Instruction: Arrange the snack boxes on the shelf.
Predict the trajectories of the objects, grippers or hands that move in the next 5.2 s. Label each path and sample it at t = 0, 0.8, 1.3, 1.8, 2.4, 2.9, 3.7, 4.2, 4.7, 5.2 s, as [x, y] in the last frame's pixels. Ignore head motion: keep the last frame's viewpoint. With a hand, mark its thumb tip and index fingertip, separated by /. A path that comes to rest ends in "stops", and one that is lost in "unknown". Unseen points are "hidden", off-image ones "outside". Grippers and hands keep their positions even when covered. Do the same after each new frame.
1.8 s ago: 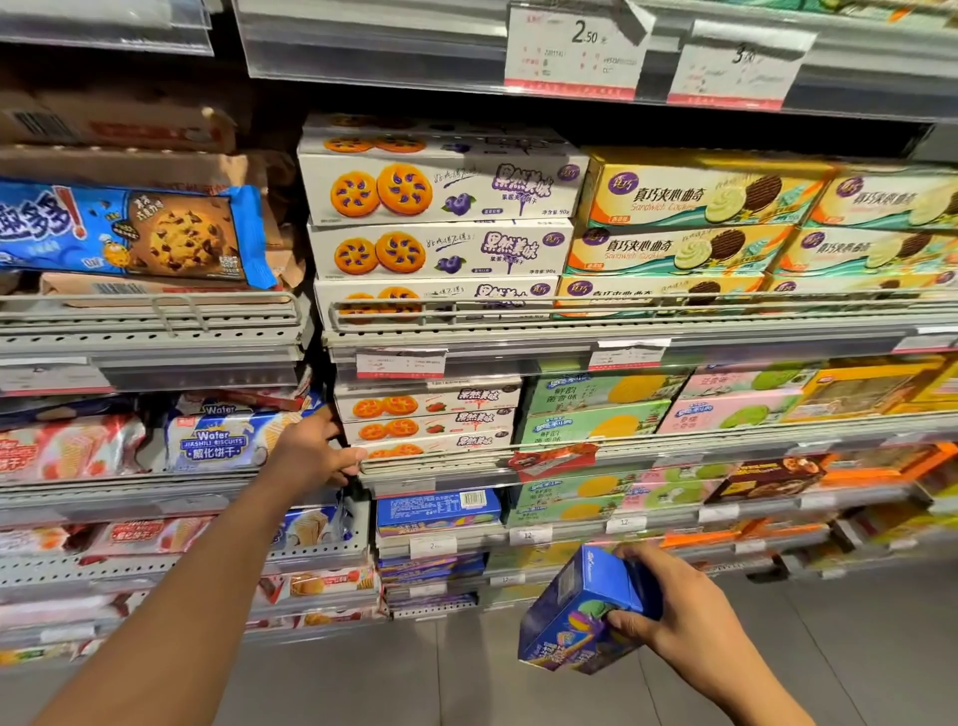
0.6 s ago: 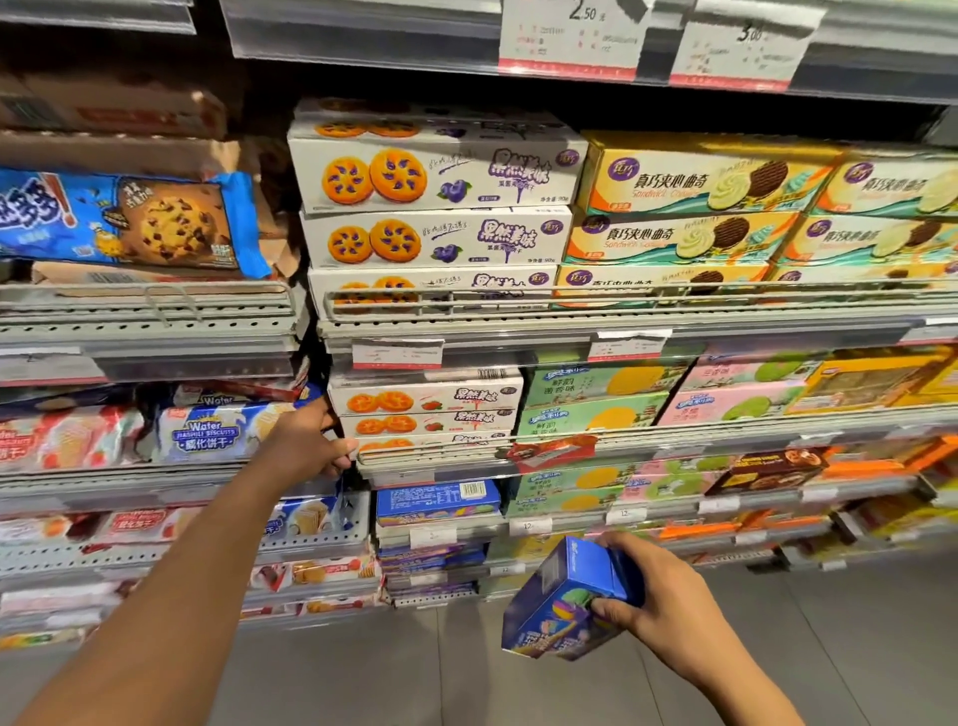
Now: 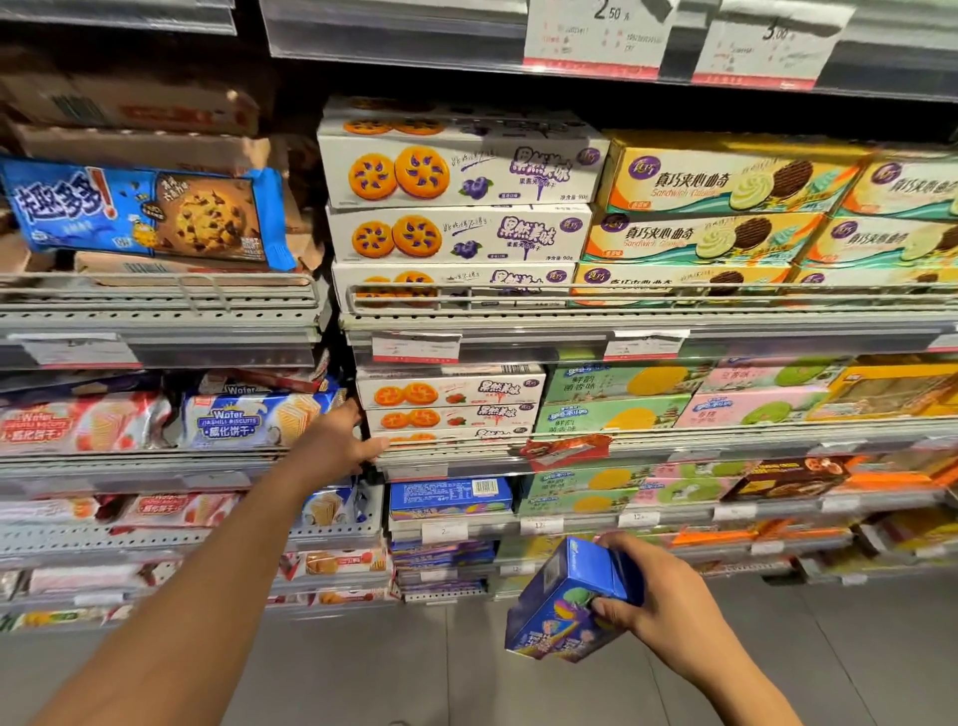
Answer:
blue macaron biscuit box: [587, 624] [522, 580] [448, 568] [447, 499] [454, 499] stops
blue macaron biscuit box: [558, 596] [525, 527] [590, 516] [590, 562] [583, 560] [534, 539] [416, 521] [449, 491] stops
left hand: [388, 442]/[378, 415] [464, 592]/[461, 552] [396, 587]/[392, 549] [405, 514]/[394, 497] [393, 496]/[390, 501] [450, 547]/[447, 525] [362, 551]/[351, 521] [396, 503]/[379, 487] [405, 511]/[395, 512] [400, 509]/[383, 504]
right hand: [591, 609]/[594, 552] [583, 550]/[603, 531] [625, 539]/[647, 518] [621, 576]/[639, 545] [620, 575]/[639, 546] [588, 543]/[606, 538] [602, 483]/[630, 423] [595, 489]/[621, 419] stops

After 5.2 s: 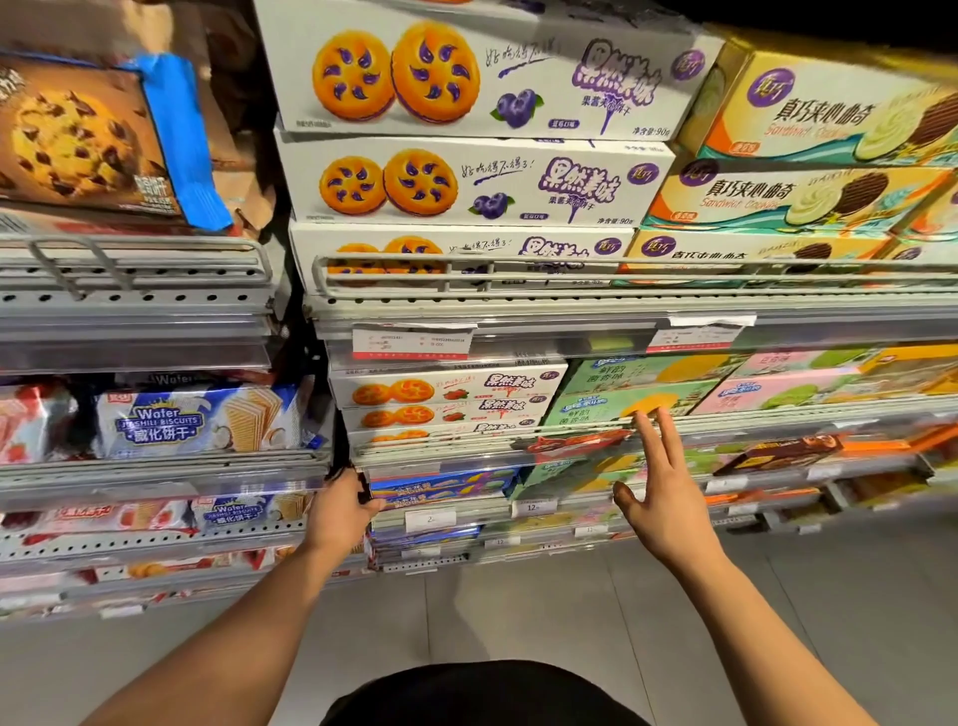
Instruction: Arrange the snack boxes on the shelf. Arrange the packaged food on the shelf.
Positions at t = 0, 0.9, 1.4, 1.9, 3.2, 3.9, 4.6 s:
red and white wafer pack: hidden hidden hidden hidden [117, 489] outside outside
left hand: [381, 502]/[362, 496] [348, 555]/[332, 515] [95, 576]/[43, 524] [34, 539]/outside outside outside outside
right hand: [611, 485]/[638, 411] [615, 492]/[650, 411] [609, 485]/[634, 425] [270, 478]/[267, 446] [215, 526]/[213, 498] outside outside

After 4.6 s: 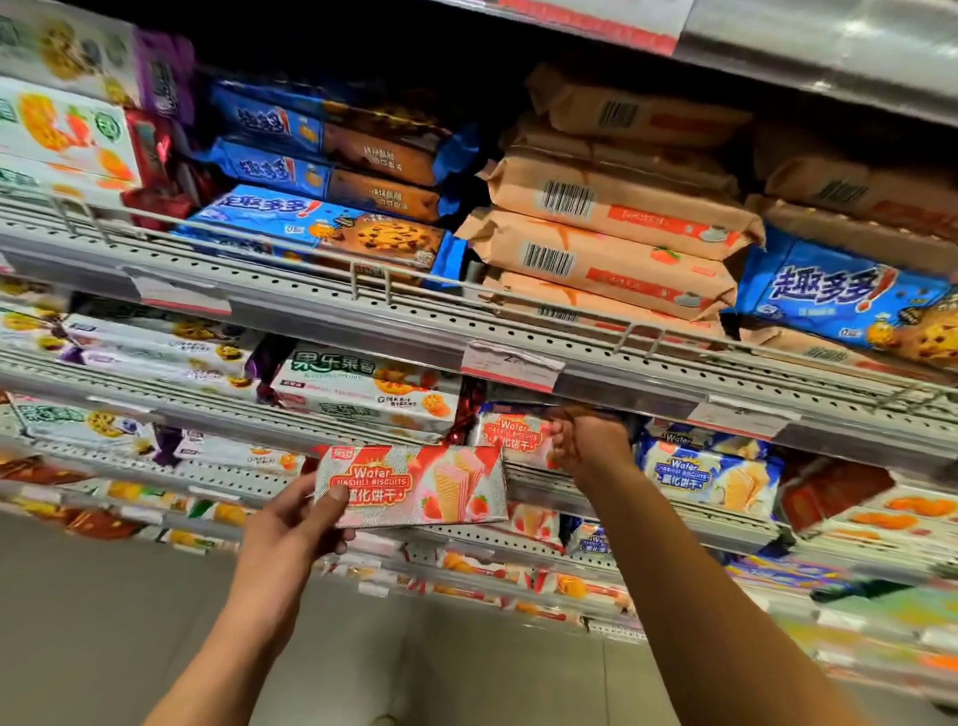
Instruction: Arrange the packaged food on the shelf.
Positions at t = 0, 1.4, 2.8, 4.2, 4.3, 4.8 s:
red and white wafer pack: [412, 485] [520, 448] [546, 446] [557, 444] stops
blue and white wafer pack: [708, 477] [752, 484] [706, 476] stops
blue chocolate chip cookie pack: [865, 304] [865, 304] [865, 304] [845, 310] [837, 310] [871, 298]
left hand: [346, 489]/[354, 474] [548, 396]/[525, 409] [603, 472]/[604, 426] [572, 373]/[584, 310] [573, 377]/[583, 312] [599, 381]/[593, 317]
right hand: [562, 428]/[549, 421] [806, 495]/[818, 510] [751, 478]/[740, 487] [864, 345]/[916, 312] [862, 347]/[913, 313] [925, 333]/outside

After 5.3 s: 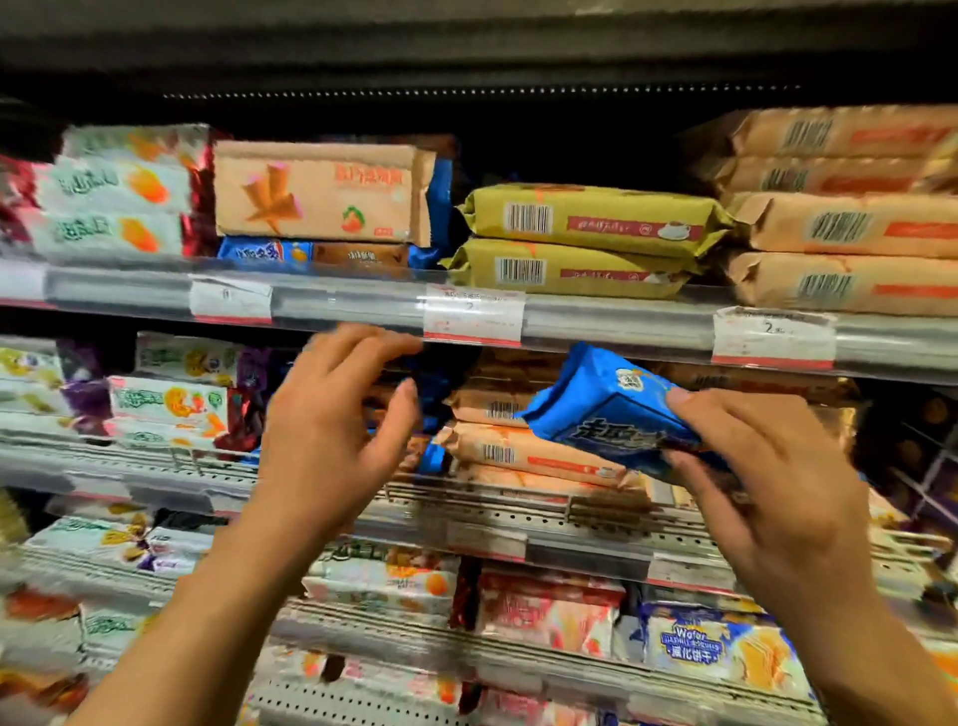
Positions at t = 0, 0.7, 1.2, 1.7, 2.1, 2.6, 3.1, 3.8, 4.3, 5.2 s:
blue chocolate chip cookie pack: [629, 419] [496, 328] [484, 288] [527, 137] [364, 172] [350, 202] [356, 195] stops
peach-colored wafer roll pack: [322, 192] [346, 195] [339, 225] [317, 304] [336, 373] [348, 375] [384, 425] [662, 617] [718, 700] [761, 438]
left hand: [403, 384]/[411, 348] [301, 222]/[276, 178] [273, 229]/[248, 168] [211, 338]/[234, 284] [260, 395]/[283, 348] [262, 397]/[282, 355] [301, 461]/[324, 412] [581, 593]/[560, 596] [670, 723]/[673, 686] [769, 482]/[726, 429]
right hand: [677, 446]/[680, 391] [451, 340]/[455, 274] [439, 295]/[441, 228] [497, 146]/[520, 86] [306, 149]/[303, 110] [290, 192]/[290, 144] [334, 416]/[359, 350] [779, 630]/[797, 636] outside/[819, 698] [886, 484]/[940, 426]

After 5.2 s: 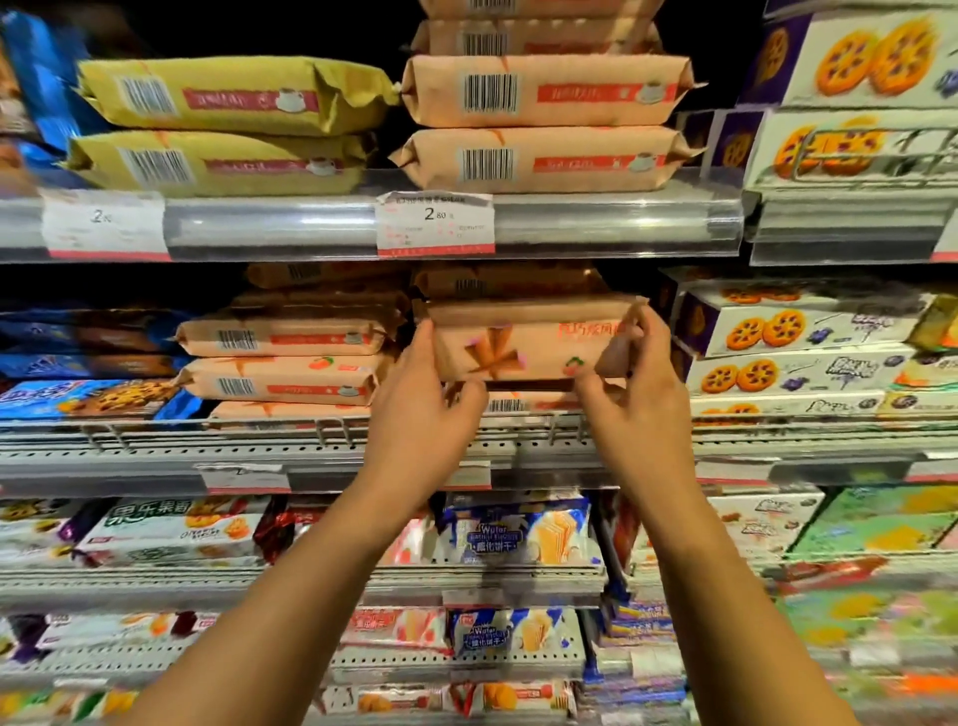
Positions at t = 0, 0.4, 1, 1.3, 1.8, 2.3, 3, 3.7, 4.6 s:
peach-colored wafer roll pack: [531, 341] [526, 355] [550, 353] [550, 353] [550, 353] [550, 353] [550, 353] hidden hidden
left hand: [478, 378]/[456, 332] [485, 427]/[453, 350] [293, 583]/[269, 512] [148, 602]/[105, 539] [58, 534]/outside outside outside outside outside
right hand: [580, 366]/[633, 306] [568, 394]/[624, 337] [402, 525]/[409, 443] [408, 515]/[415, 460] [402, 516]/[415, 458] [356, 500]/[395, 461] outside outside outside

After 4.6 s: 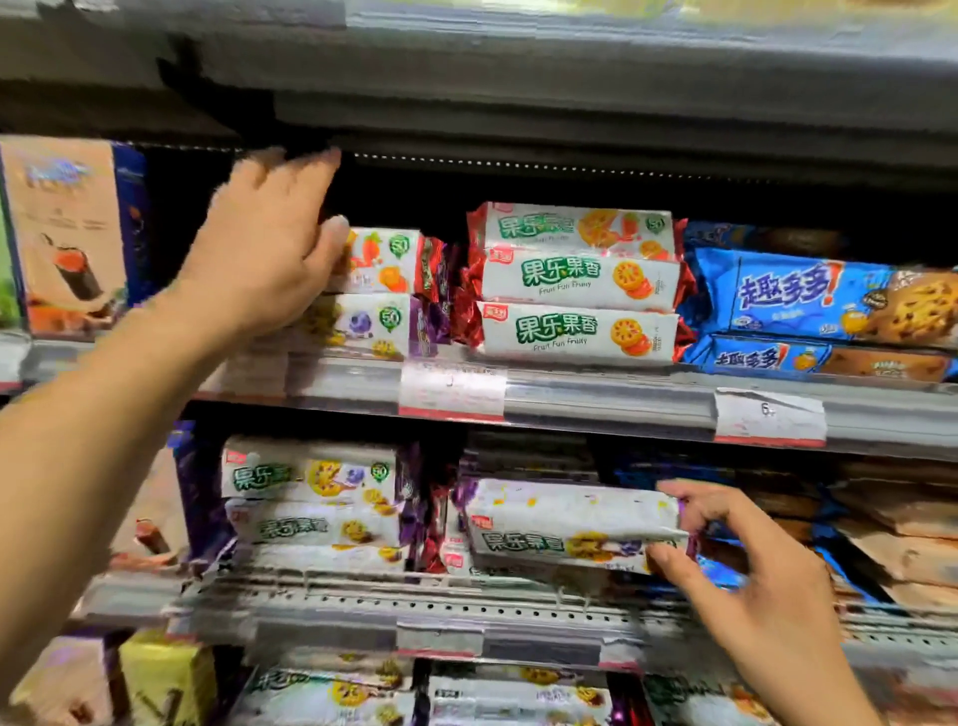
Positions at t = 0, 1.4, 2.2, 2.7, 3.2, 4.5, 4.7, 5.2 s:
white and purple blueberry biscuit pack: [576, 524] [481, 298] [323, 259] [326, 254] [326, 254] [326, 254] [326, 254] hidden
white and red strawberry biscuit pack: [367, 260] [293, 444] [297, 458] [350, 527] [486, 550] [529, 466] [534, 468] [540, 469]
left hand: [340, 224]/[326, 171] [296, 486]/[282, 426] [303, 491]/[291, 446] [344, 570]/[335, 505] [382, 570]/[358, 537] [492, 497]/[457, 492] [494, 500]/[464, 485] outside/[566, 714]
right hand: [651, 557]/[685, 542] [578, 315]/[621, 296] [375, 255]/[381, 235] [365, 567]/[374, 464] [565, 567]/[579, 507] [592, 478]/[606, 473] [655, 512]/[655, 473] [712, 657]/[696, 596]

